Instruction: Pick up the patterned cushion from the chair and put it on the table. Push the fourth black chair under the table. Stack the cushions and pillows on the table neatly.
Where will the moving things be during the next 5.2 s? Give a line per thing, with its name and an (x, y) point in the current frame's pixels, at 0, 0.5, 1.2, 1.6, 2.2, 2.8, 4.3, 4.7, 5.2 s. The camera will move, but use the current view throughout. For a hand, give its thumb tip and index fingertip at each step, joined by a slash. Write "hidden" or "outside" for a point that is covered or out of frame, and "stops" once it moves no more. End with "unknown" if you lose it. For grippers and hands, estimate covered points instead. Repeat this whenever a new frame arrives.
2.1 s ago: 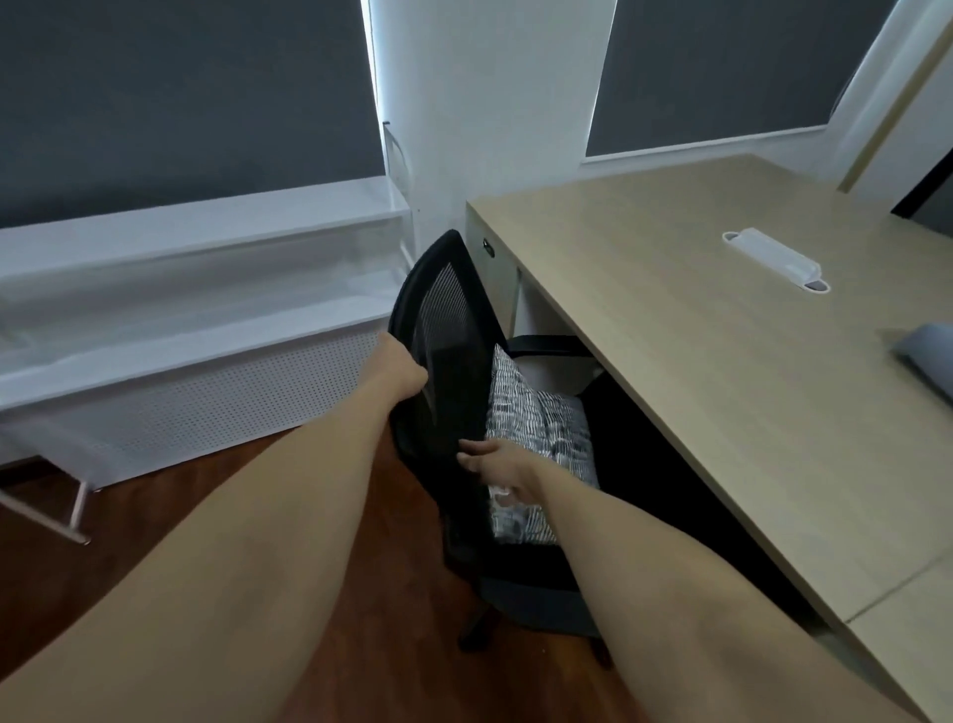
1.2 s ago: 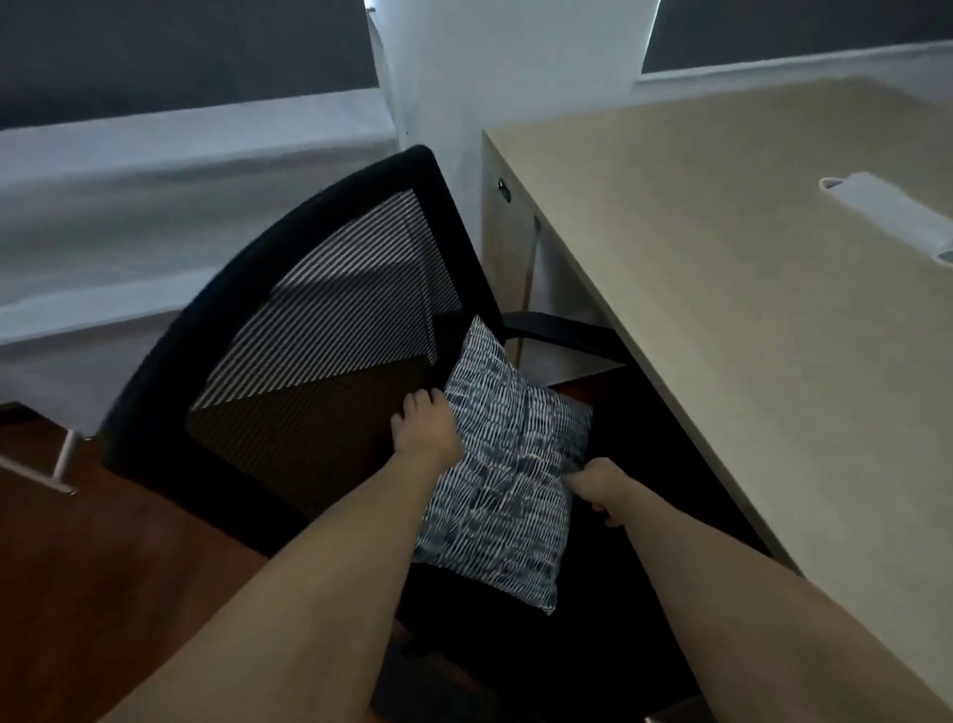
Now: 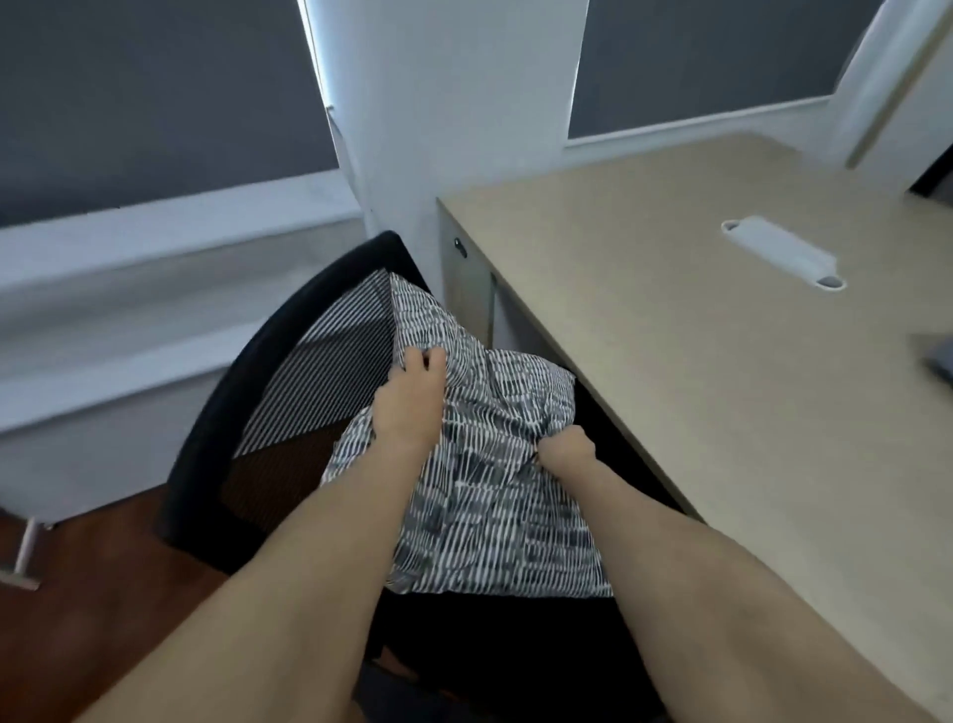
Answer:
black-and-white patterned cushion: (479, 462) (756, 478) outside outside stops
black mesh office chair: (305, 417) (305, 417) (305, 417) (305, 417) (305, 417) (375, 439) (592, 504) (609, 492) (594, 406)
left hand: (415, 401)/(426, 361) (692, 364)/(715, 336) outside (715, 408)/(695, 316) (178, 423)/(170, 409) (189, 482)/(231, 470) (637, 427)/(574, 411) (655, 406)/(592, 389) (834, 524)/(797, 484)
right hand: (547, 446)/(554, 453) (888, 482)/(899, 494) outside outside (325, 562)/(365, 492) (224, 567)/(259, 443) (699, 529)/(685, 510) (761, 541)/(760, 503) outside

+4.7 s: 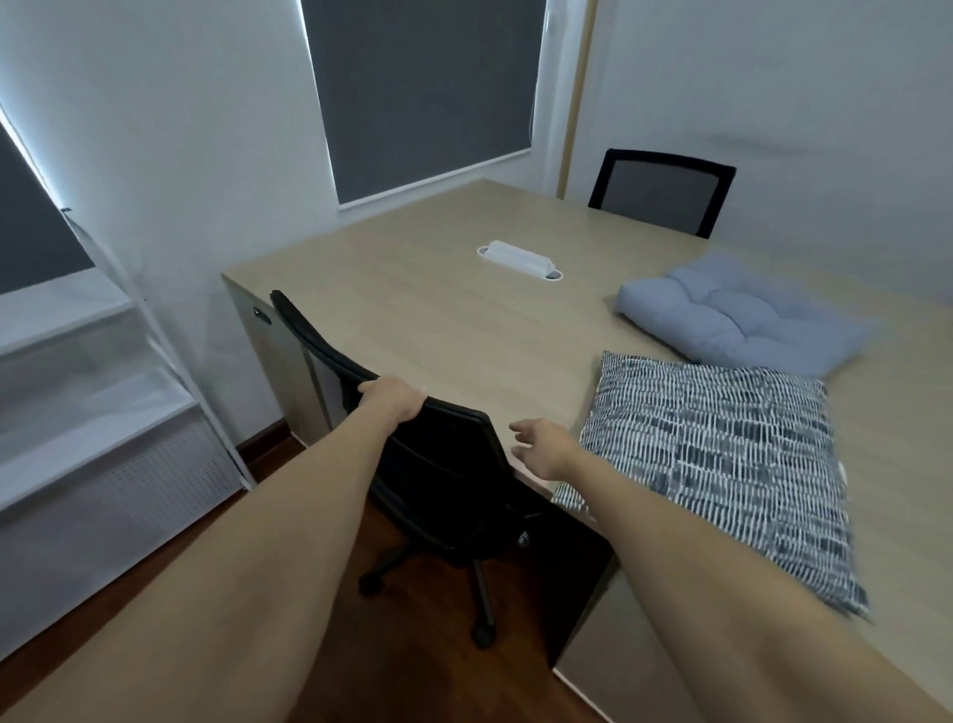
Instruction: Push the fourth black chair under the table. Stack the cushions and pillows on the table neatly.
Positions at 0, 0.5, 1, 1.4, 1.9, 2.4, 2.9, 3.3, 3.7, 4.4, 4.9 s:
black-and-white patterned cushion: (715, 455) (715, 455) (715, 455) (715, 455) (715, 455) (715, 455) (715, 455) (715, 455) (715, 455) (715, 455) (691, 561)
black mesh office chair: (432, 470) (394, 405) stops
off-white pillow: outside outside outside outside outside outside outside (808, 400) (718, 439) (705, 445) (700, 459)
left hand: (423, 386)/(383, 391) (538, 419)/(523, 405) (891, 450)/(851, 431) outside outside (939, 479)/(879, 498) outside/(908, 407) (727, 313)/(683, 327) (623, 381)/(592, 393) (660, 382)/(589, 375) (659, 393)/(584, 416)
right hand: (514, 450)/(514, 428) (729, 495)/(728, 488) outside outside outside outside outside (943, 400)/(951, 417) (819, 437)/(834, 453) (778, 400)/(829, 410) (789, 430)/(836, 476)

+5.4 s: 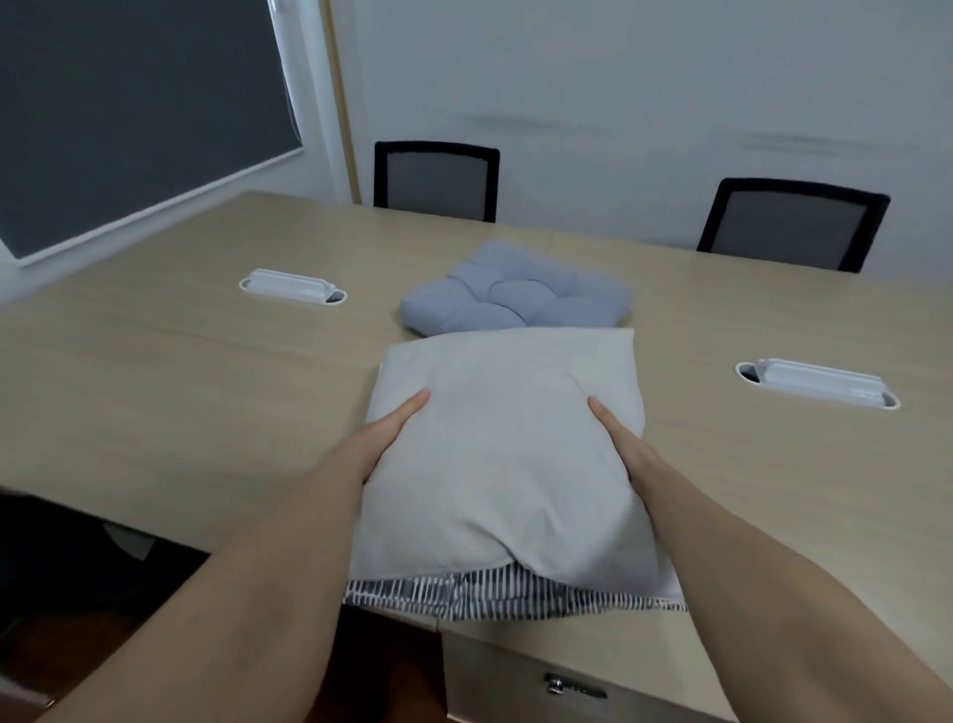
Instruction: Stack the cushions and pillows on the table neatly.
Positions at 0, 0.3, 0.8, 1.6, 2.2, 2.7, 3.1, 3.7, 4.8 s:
black-and-white patterned cushion: (506, 595) (529, 525) (531, 430) (497, 314) (501, 343) (501, 354) (509, 392) (557, 496) (569, 504)
off-white pillow: (506, 455) (539, 388) (549, 305) (531, 230) (530, 273) (527, 283) (532, 309) (576, 388) (579, 395)
blue tufted seat cushion: (517, 292) (517, 292) (517, 292) (517, 292) (517, 292) (500, 358) (504, 398) (563, 519) (579, 530)
left hand: (433, 391)/(434, 419) (458, 318)/(470, 347) (466, 240)/(468, 267) (468, 177)/(468, 191) (484, 221)/(478, 246) (474, 237)/(475, 256) (466, 264)/(458, 298) (492, 337)/(480, 380) (570, 383)/(562, 345)
right hand: (584, 399)/(592, 429) (629, 336)/(620, 364) (639, 251)/(629, 285) (612, 207)/(611, 241) (584, 245)/(603, 290) (585, 271)/(590, 284) (598, 293)/(594, 305) (663, 366)/(653, 371) (599, 384)/(617, 356)

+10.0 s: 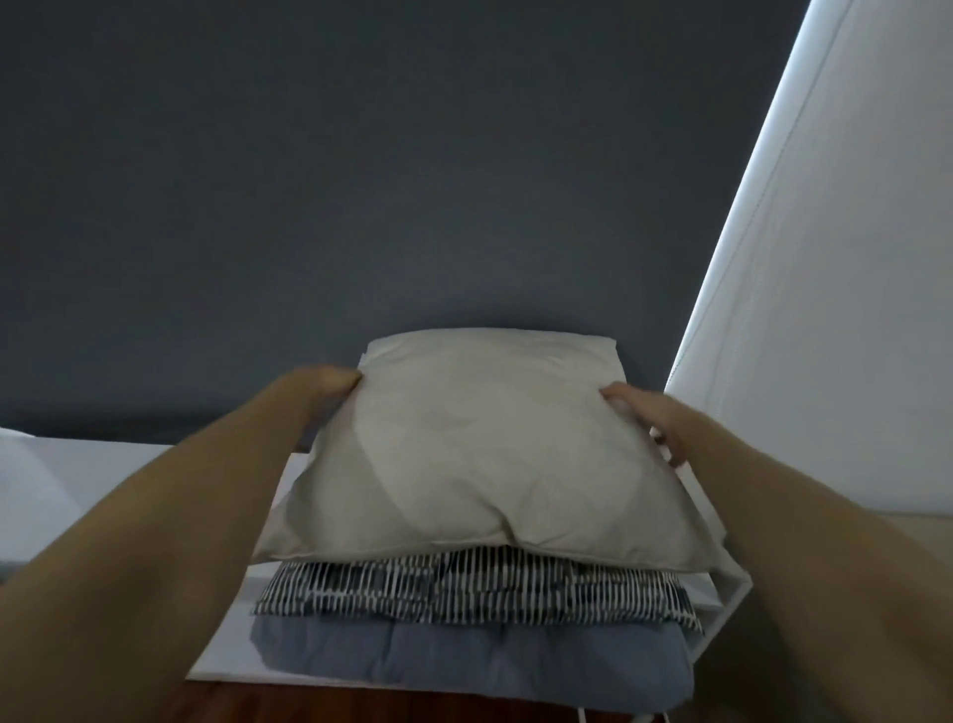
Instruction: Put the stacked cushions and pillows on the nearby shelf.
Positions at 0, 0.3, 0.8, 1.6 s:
off-white pillow: (488, 447) (504, 460) stops
left hand: (379, 380)/(372, 405) (476, 359)/(447, 343) (480, 431)/(459, 390) (468, 386)/(443, 374)
right hand: (597, 389)/(611, 407) (540, 359)/(546, 340) (520, 437)/(528, 405) (556, 387)/(556, 378)

